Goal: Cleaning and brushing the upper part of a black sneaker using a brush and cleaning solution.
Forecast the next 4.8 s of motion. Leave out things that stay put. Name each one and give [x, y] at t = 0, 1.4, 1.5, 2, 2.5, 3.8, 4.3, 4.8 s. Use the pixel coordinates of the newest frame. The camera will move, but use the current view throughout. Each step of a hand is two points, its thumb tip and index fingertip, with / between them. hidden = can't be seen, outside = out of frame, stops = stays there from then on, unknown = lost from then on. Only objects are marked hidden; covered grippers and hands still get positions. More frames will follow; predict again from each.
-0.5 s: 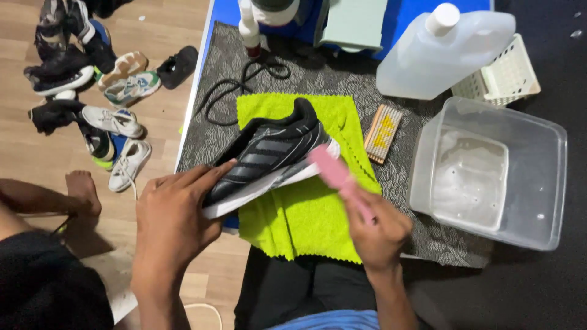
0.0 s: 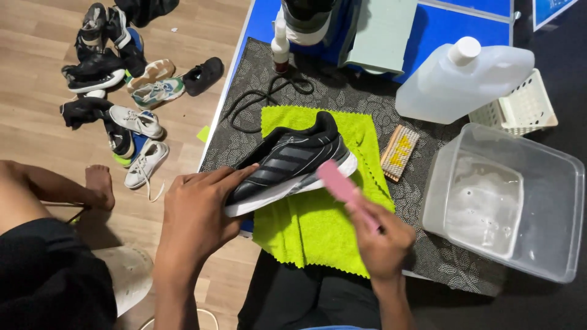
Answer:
pink scrub brush: [349, 194] [369, 172] [356, 178] [352, 176] [367, 175] [357, 163] [321, 193] [348, 148]
right hand: [354, 205]/[364, 193] [365, 192]/[367, 180] [351, 203]/[353, 187] [356, 199]/[355, 183] [369, 198]/[365, 188] [341, 199]/[355, 165] [299, 225]/[325, 189] [328, 186]/[354, 142]

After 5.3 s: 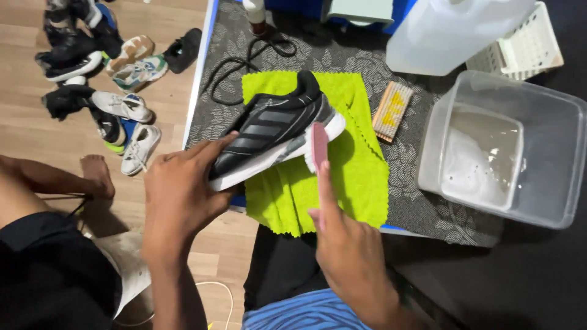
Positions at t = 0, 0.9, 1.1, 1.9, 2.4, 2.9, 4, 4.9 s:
black sneaker with grey stripes and white sole: [266, 135] [249, 156] [253, 167] [250, 170] [248, 189] [236, 203] [216, 116] [187, 124]
pink scrub brush: [320, 165] [410, 209] [410, 209] [410, 209] [410, 209] [410, 209] hidden hidden
lime green microfiber cloth: [307, 163] [307, 163] [307, 163] [301, 179] [311, 170] [283, 172] hidden [328, 235]
left hand: [224, 193]/[234, 133] [211, 206]/[188, 196] [221, 208]/[196, 212] [233, 238]/[226, 223] [235, 255]/[237, 238] [234, 265]/[240, 247] [215, 180]/[186, 156] [82, 239]/[124, 161]
right hand: [317, 214]/[329, 165] [389, 243]/[405, 222] [352, 144]/[365, 119] [312, 106]/[320, 85] [315, 162]/[320, 135] [293, 223]/[288, 192] unknown

